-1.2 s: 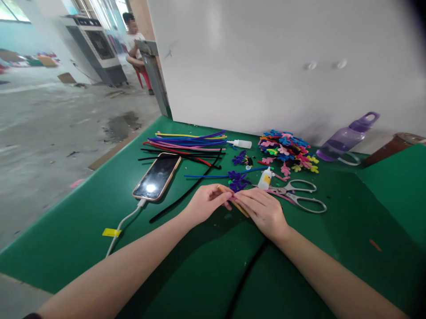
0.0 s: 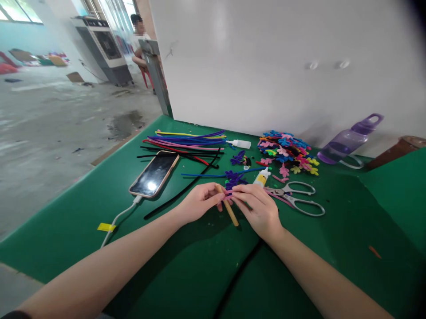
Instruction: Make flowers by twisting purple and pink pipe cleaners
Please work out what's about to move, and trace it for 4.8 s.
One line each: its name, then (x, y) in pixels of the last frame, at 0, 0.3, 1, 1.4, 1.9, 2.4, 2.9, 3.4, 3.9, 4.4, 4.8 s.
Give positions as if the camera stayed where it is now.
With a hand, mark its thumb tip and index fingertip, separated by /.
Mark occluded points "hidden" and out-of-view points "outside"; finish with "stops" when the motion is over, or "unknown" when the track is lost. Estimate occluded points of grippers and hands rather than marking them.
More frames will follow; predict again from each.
wooden stick: (228, 206) (229, 212) (224, 214) (222, 214) (221, 214) (223, 215) (222, 216) (220, 210) (227, 210) (218, 197) (225, 212)
pink pipe cleaner: (229, 194) (231, 196) (229, 198) (228, 199) (227, 199) (227, 202) (227, 203) (221, 199) (219, 197) (214, 195) (223, 198)
left hand: (226, 195)/(228, 196) (228, 198)/(229, 201) (227, 200)/(227, 202) (225, 201)/(227, 202) (222, 204)/(223, 202) (222, 206)/(223, 208) (223, 204)/(222, 209) (214, 193)/(218, 198) (214, 194)/(219, 203) (214, 190)/(215, 195) (220, 199)/(220, 208)
right hand: (237, 201)/(231, 197) (240, 202)/(233, 197) (236, 206)/(232, 203) (234, 203)/(233, 205) (231, 206)/(229, 201) (232, 202)/(229, 203) (234, 203)/(231, 202) (234, 202)/(232, 199) (225, 206)/(221, 206) (222, 215)/(213, 205) (232, 198)/(224, 196)

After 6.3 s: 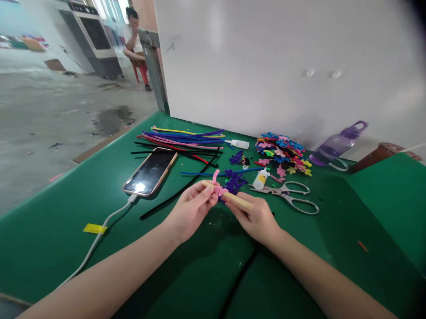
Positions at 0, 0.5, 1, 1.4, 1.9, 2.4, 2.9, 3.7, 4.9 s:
wooden stick: (228, 197) (222, 198) (221, 194) (220, 192) (219, 192) (219, 192) (225, 201) (230, 196) (233, 200)
left hand: (213, 186)/(216, 191) (220, 195)/(221, 200) (214, 186)/(218, 190) (215, 188)/(219, 192) (214, 189)/(216, 189) (213, 188)/(217, 189) (219, 189)/(222, 193) (216, 190)/(220, 191) (217, 192)/(222, 197)
right hand: (231, 205)/(222, 197) (225, 217)/(218, 210) (229, 208)/(219, 203) (228, 211)/(218, 204) (228, 208)/(220, 203) (228, 209)/(219, 207) (238, 196)/(230, 198) (230, 202)/(222, 202) (232, 204)/(226, 203)

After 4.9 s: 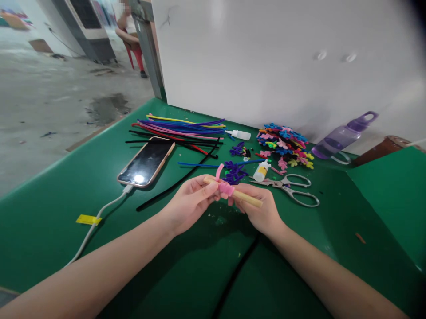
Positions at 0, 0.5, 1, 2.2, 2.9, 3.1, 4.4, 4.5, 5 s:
wooden stick: (234, 192) (217, 181) (222, 185) (223, 185) (223, 187) (223, 189) (225, 194) stops
pink pipe cleaner: (226, 189) (218, 182) (223, 185) (225, 186) (225, 187) (225, 189) (223, 191) stops
left hand: (217, 184)/(222, 188) (214, 179)/(215, 179) (218, 182)/(220, 182) (219, 183)/(218, 184) (219, 185)/(216, 185) (219, 185)/(215, 185) (217, 184)/(219, 184) stops
right hand: (232, 195)/(226, 195) (229, 200)/(222, 195) (239, 185)/(232, 186) (244, 187)/(236, 187) (242, 190)/(235, 187) (240, 193)/(232, 189) (235, 199)/(228, 199) stops

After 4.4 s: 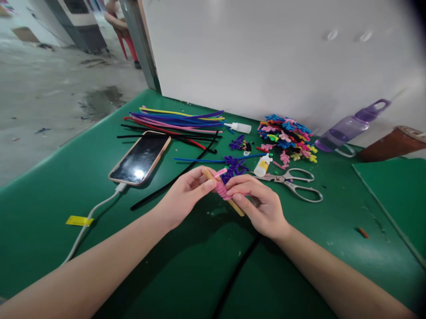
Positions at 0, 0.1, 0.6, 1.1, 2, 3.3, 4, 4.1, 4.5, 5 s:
wooden stick: (224, 192) (224, 192) (224, 193) (224, 193) (228, 191) (226, 196) (228, 196) (226, 197) (226, 203) (227, 203)
left hand: (216, 181)/(218, 181) (216, 181)/(218, 180) (216, 181)/(218, 181) (215, 181)/(217, 183) (213, 177)/(215, 179) (213, 177)/(217, 179) (212, 178)/(218, 178) (213, 179)/(219, 176) (219, 187)/(222, 187) (223, 194)/(227, 193)

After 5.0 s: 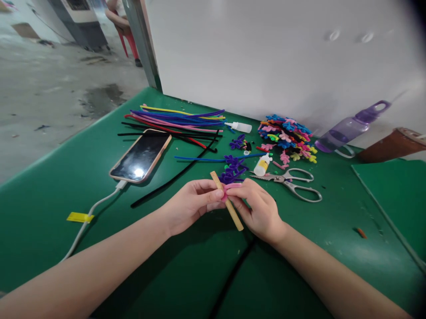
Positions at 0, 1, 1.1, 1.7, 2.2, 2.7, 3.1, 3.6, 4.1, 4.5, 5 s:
wooden stick: (227, 201) (222, 197) (222, 198) (228, 197) (224, 197) (225, 201) (220, 203) (221, 207) (222, 195) (228, 202) (226, 189)
left hand: (224, 193)/(227, 192) (226, 189)/(224, 189) (226, 189)/(224, 189) (233, 203)/(228, 190) (230, 198)/(225, 191) (230, 195)/(222, 192) (229, 193)/(225, 192) (230, 203)/(226, 198) (228, 196)/(228, 193) (215, 194)/(230, 201) (212, 182)/(220, 174)
right hand: (231, 200)/(226, 196) (229, 198)/(218, 182) (230, 198)/(219, 182) (232, 198)/(225, 182) (231, 198)/(226, 187) (233, 198)/(230, 198) (234, 201)/(231, 203) (233, 202)/(236, 208) (233, 199)/(237, 206) (235, 195)/(234, 206) (236, 192)/(234, 198)

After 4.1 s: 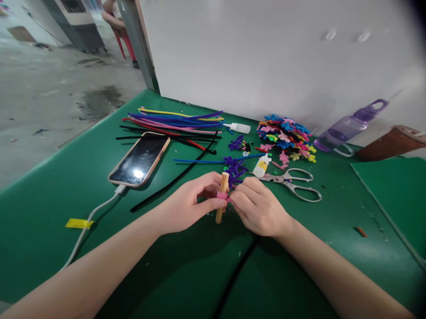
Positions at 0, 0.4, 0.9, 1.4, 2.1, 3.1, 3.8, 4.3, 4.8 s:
wooden stick: (222, 198) (228, 205) (225, 192) (222, 200) (225, 188) (228, 218) (228, 182) (226, 186) (231, 177)
pink pipe cleaner: (223, 197) (223, 194) (226, 190) (223, 194) (226, 186) (224, 210) (227, 185) (225, 187) (218, 199)
left hand: (227, 200)/(228, 196) (214, 197)/(229, 204) (211, 185)/(219, 177) (217, 196)/(224, 196) (222, 198)/(221, 190) (215, 198)/(223, 201) (227, 212)/(231, 182) (222, 210)/(228, 188) (223, 201)/(218, 200)
right hand: (233, 201)/(236, 209) (234, 198)/(233, 209) (235, 194)/(234, 200) (228, 198)/(228, 204) (232, 193)/(233, 196) (229, 211)/(231, 227) (233, 192)/(221, 189) (231, 194)/(223, 196) (225, 202)/(224, 208)

